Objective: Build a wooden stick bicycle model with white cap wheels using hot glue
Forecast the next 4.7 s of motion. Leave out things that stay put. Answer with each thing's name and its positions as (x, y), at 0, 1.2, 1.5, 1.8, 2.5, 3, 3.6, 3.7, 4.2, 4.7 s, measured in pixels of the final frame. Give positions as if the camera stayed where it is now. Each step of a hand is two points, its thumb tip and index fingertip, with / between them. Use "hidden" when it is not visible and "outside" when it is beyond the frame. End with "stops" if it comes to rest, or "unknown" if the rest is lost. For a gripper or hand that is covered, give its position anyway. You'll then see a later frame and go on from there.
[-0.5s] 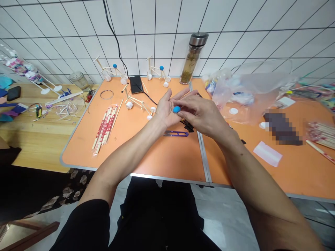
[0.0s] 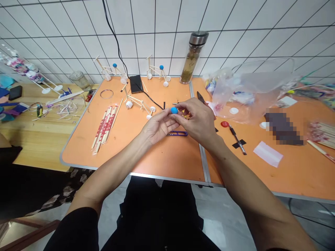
blue clay piece: (174, 111) (172, 114) (172, 114) (172, 115) (172, 115) (172, 115) (172, 117) stops
right hand: (173, 113)/(174, 111) (170, 118)/(167, 111) (171, 118)/(168, 112) (171, 118)/(168, 112) (170, 119)/(169, 113) (169, 118)/(169, 114) (169, 119)/(168, 115) (170, 119)/(167, 116) stops

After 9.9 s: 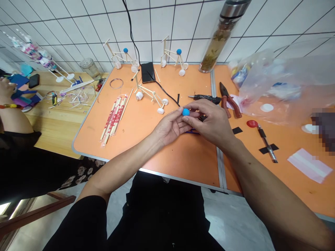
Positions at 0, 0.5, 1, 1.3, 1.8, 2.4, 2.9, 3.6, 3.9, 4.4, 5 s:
blue clay piece: (186, 112) (186, 112) (185, 113) (186, 112) (187, 112) (187, 112) (188, 111) (187, 112) (187, 112) (186, 113) (173, 127)
left hand: (182, 108)/(192, 108) (181, 108)/(192, 108) (182, 107)/(191, 108) (183, 108)/(190, 109) (182, 107)/(191, 109) (185, 106)/(191, 109) (186, 105)/(191, 110) (186, 105)/(189, 110) (186, 105)/(189, 111) (186, 106)/(188, 114) (146, 97)/(145, 99)
right hand: (184, 116)/(182, 111) (184, 116)/(182, 111) (183, 116)/(182, 111) (184, 117)/(182, 109) (184, 116)/(182, 111) (184, 115)/(182, 111) (185, 114)/(182, 109) (184, 114)/(182, 109) (184, 115)/(182, 109) (184, 115)/(182, 111) (172, 128)/(169, 126)

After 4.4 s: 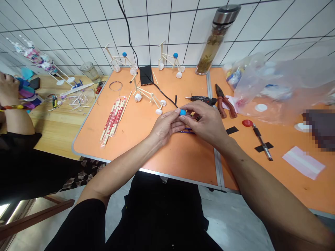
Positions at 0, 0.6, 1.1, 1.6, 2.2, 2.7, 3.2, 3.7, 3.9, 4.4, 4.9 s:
blue clay piece: (183, 113) (170, 126) (161, 137) (160, 139) (161, 137) stops
wooden stick bicycle with white cap wheels: (147, 95) (147, 95) (148, 94) (148, 95) (149, 93) (147, 89) (145, 86) (147, 86) (145, 85) (145, 85) (149, 85)
left hand: (183, 107)/(185, 114) (145, 98)/(143, 100) (149, 94)/(146, 96) (153, 93)/(150, 98) (154, 92)/(152, 93) (155, 86)/(151, 91) (157, 85)/(153, 89) (159, 87)/(153, 90) (159, 88)/(154, 91) (159, 85)/(155, 91) (159, 89)/(155, 89)
right hand: (181, 116)/(179, 111) (170, 128)/(167, 126) (161, 139)/(161, 139) (160, 141)/(160, 141) (162, 138)/(161, 139) (163, 139)/(160, 139) (160, 143)/(159, 138) (159, 143)/(159, 137) (161, 137)/(160, 133) (230, 93)/(225, 92) (206, 108)/(211, 104)

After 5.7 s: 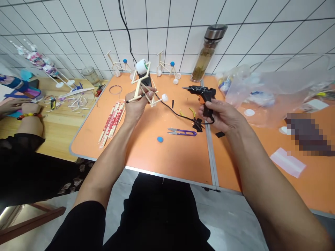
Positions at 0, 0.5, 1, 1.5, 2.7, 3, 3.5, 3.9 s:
black hot glue gun: (204, 94) (205, 87) (189, 76) (181, 86) stops
right hand: (201, 105)/(206, 103) (207, 93)/(200, 95) (189, 90)/(186, 86) (183, 95)/(182, 100) (182, 96)/(185, 104) (182, 96)/(186, 104) (184, 95)/(186, 102) (186, 96)/(184, 101)

